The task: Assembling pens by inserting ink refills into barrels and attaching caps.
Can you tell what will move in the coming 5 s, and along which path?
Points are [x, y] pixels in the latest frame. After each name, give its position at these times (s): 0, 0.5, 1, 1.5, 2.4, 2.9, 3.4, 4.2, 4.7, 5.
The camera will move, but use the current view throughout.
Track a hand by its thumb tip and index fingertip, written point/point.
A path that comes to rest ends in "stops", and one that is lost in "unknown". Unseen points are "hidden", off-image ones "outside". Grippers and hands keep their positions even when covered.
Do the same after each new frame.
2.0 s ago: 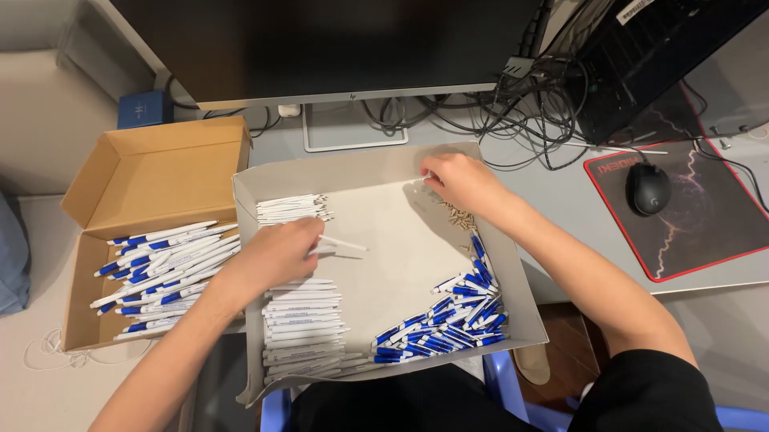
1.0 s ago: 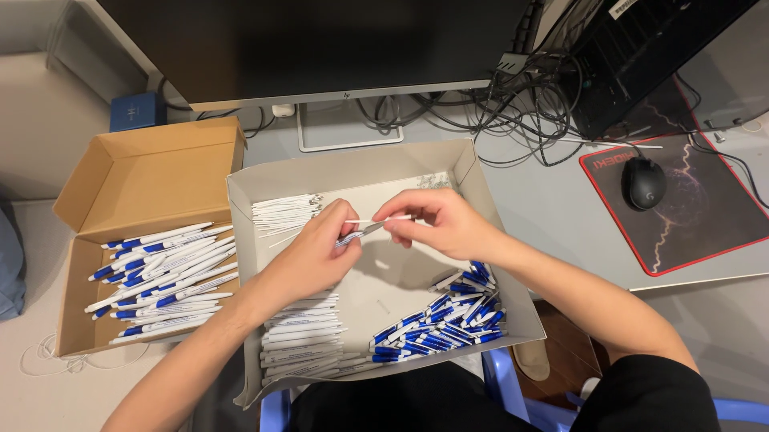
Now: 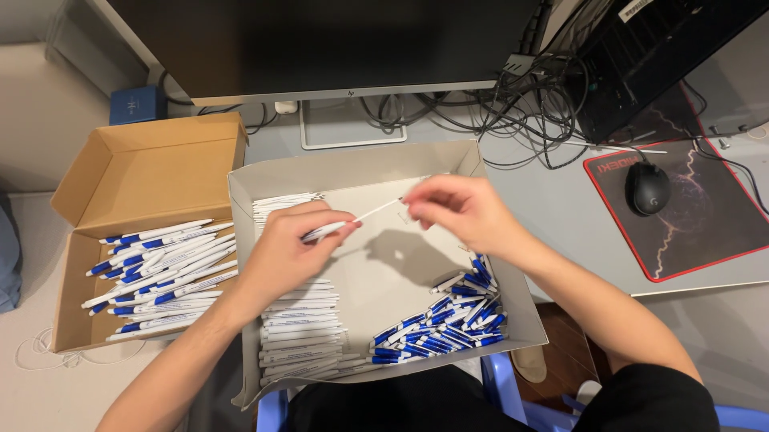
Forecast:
white pen barrel: [320, 233] [319, 251] [332, 255] [340, 255] [336, 206] [349, 226] [351, 233] [325, 227] [330, 233] [333, 233]
thin white ink refill: [370, 214] [369, 225] [373, 234] [384, 235] [428, 205] [431, 210] [401, 217] hidden hidden hidden
small metal spring: [404, 202] [407, 211] [391, 228] hidden hidden [403, 213] hidden hidden hidden hidden
left hand: [350, 229]/[363, 228] [340, 242]/[356, 239] [349, 244]/[366, 242] [354, 245]/[373, 242] [321, 210]/[318, 199] [324, 244]/[317, 237] [329, 252]/[324, 242] [328, 254]/[336, 243] stops
right hand: [413, 209]/[403, 201] [418, 210]/[411, 205] [401, 225]/[391, 225] [384, 238]/[382, 235] [421, 203]/[405, 205] [422, 216]/[417, 211] [415, 218]/[397, 219] [370, 256]/[359, 253] [371, 320]/[352, 336] [367, 320]/[357, 329]

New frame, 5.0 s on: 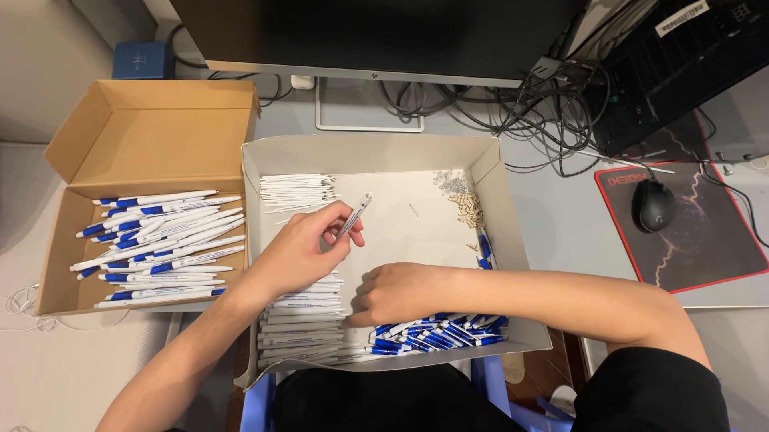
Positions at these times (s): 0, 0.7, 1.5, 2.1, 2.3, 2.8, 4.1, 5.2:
white pen barrel: [352, 220] [355, 223] [355, 213] [369, 221] [357, 207] [359, 206] [364, 218] [362, 216]
blue and white pen cap: hidden hidden [436, 250] [406, 239] [391, 227] [388, 227] [393, 238] [389, 237]
left hand: [343, 244]/[356, 235] [346, 244]/[358, 236] [351, 234]/[361, 232] [393, 250]/[367, 245] [380, 238]/[355, 234] [377, 238]/[356, 233] [381, 250]/[362, 245] [379, 249]/[358, 243]
right hand: [372, 311]/[362, 319] [446, 211]/[443, 212] [442, 261]/[436, 250] [414, 256]/[409, 229] [467, 229]/[468, 224] [465, 238]/[469, 239] [404, 232]/[399, 235] [400, 241]/[388, 240]

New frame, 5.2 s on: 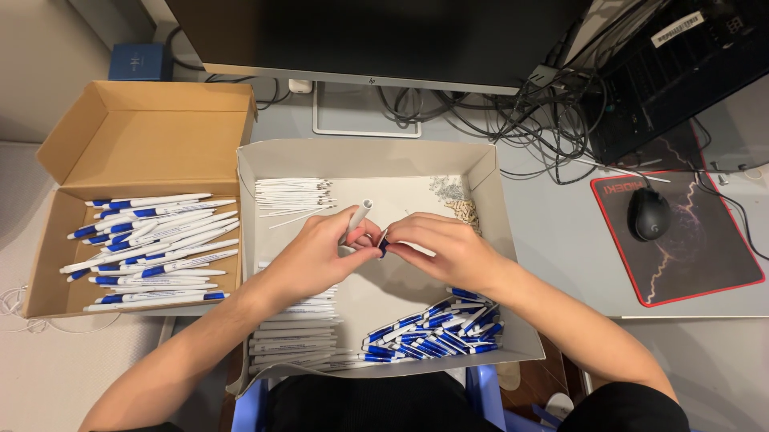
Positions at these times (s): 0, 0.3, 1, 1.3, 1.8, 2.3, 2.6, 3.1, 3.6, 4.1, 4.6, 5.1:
white pen barrel: [356, 221] [356, 221] [345, 211] [351, 215] [377, 229] [381, 236] stops
blue and white pen cap: [382, 242] [384, 244] [388, 233] [393, 232] [443, 223] [431, 234] stops
left hand: [372, 254]/[350, 248] [374, 252]/[350, 248] [376, 244]/[343, 241] [378, 246]/[350, 244] [374, 233]/[384, 231] [381, 239]/[397, 237] [382, 243]/[392, 245] [380, 242]/[386, 246] stops
right hand: [393, 246]/[381, 245] [392, 243]/[389, 237] [389, 248]/[397, 234] [388, 240]/[388, 230] [437, 224]/[431, 217] [425, 235]/[417, 227] stops

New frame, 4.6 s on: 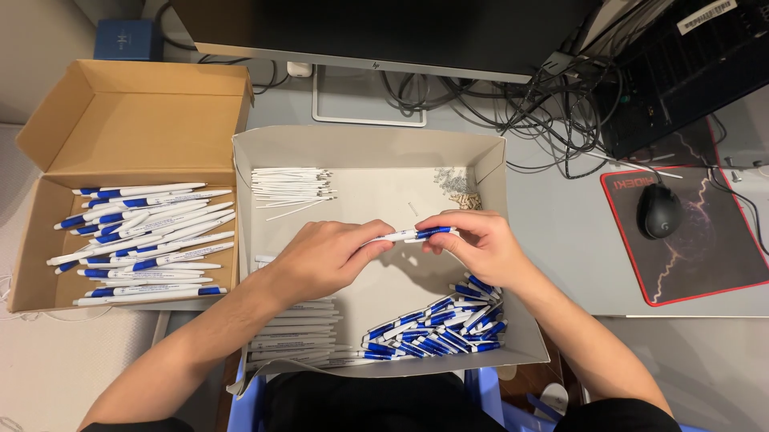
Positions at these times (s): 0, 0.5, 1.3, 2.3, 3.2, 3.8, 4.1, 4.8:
white pen barrel: [381, 239] [381, 239] [387, 243] [389, 250] [393, 256] [389, 254] [395, 262] [391, 260]
blue and white pen cap: [435, 232] [434, 233] [430, 238] [419, 248] [413, 255] [416, 252] [412, 262] [410, 264]
left hand: [382, 242]/[385, 251] [380, 242]/[388, 249] [387, 250]/[389, 247] [396, 259]/[398, 243] [393, 261]/[414, 241] [395, 266]/[405, 247] [394, 266]/[407, 253] [390, 262]/[390, 260]
right hand: [431, 236]/[419, 229] [430, 235]/[418, 230] [418, 246]/[417, 247] [417, 252]/[421, 268] [420, 249]/[431, 269] [418, 261]/[415, 259] [418, 255]/[426, 272] [414, 259]/[422, 272]

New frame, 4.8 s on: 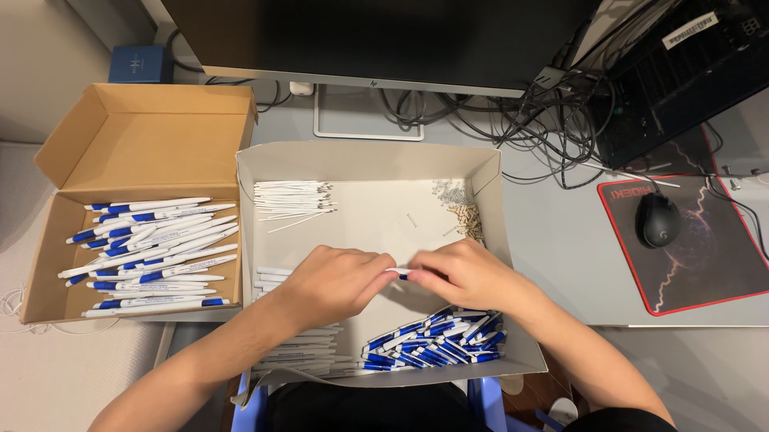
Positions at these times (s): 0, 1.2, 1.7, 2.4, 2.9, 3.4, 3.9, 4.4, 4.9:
white pen barrel: [389, 271] [387, 266] [386, 260] [353, 238] [268, 234] [122, 234] hidden hidden hidden
blue and white pen cap: [407, 275] [416, 266] [418, 259] [365, 189] [266, 168] [46, 221] hidden hidden hidden
left hand: [388, 273]/[388, 271] [381, 269]/[399, 261] [378, 265]/[397, 255] [369, 241]/[366, 198] [281, 218]/[258, 145] [106, 216]/[116, 223] [130, 205]/[127, 201] [295, 226]/[295, 220] [303, 223]/[302, 222]
right hand: [411, 270]/[419, 283] [420, 261]/[430, 276] [413, 264]/[413, 264] [434, 239]/[416, 233] [429, 247]/[416, 245] [426, 249]/[418, 252] [432, 242]/[424, 249] [445, 235]/[438, 235] [444, 231]/[439, 232]

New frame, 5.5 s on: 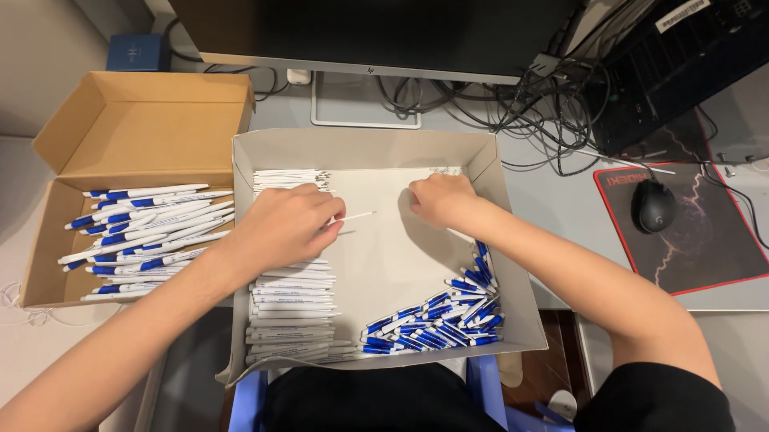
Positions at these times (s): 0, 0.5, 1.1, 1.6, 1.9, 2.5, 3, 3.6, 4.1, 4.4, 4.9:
thin white ink refill: [346, 218] [355, 212] [390, 238] [385, 241] [392, 246] [395, 241] [392, 220] [385, 224] [395, 227] [398, 222] [407, 210]
white pen barrel: hidden hidden hidden hidden hidden hidden hidden hidden [299, 259] [298, 256] [321, 209]
small metal spring: hidden hidden [420, 235] [413, 237] [403, 245] hidden hidden hidden [361, 247] [362, 242] [377, 214]
left hand: [334, 224]/[330, 224] [341, 216]/[344, 223] [362, 240]/[366, 249] [360, 243]/[357, 253] [377, 247]/[367, 255] [357, 243]/[386, 237] [363, 224]/[379, 226] [362, 233]/[376, 234] [299, 238]/[301, 234] [285, 247]/[289, 250] [325, 217]/[326, 207]
right hand: [419, 206]/[425, 205] [431, 217]/[432, 214] [438, 237]/[425, 235] [430, 238]/[418, 237] [418, 245]/[402, 243] [414, 240]/[409, 250] [413, 225]/[397, 199] [401, 226]/[387, 225] [419, 205]/[415, 215] [427, 205]/[425, 213] [430, 214]/[428, 211]

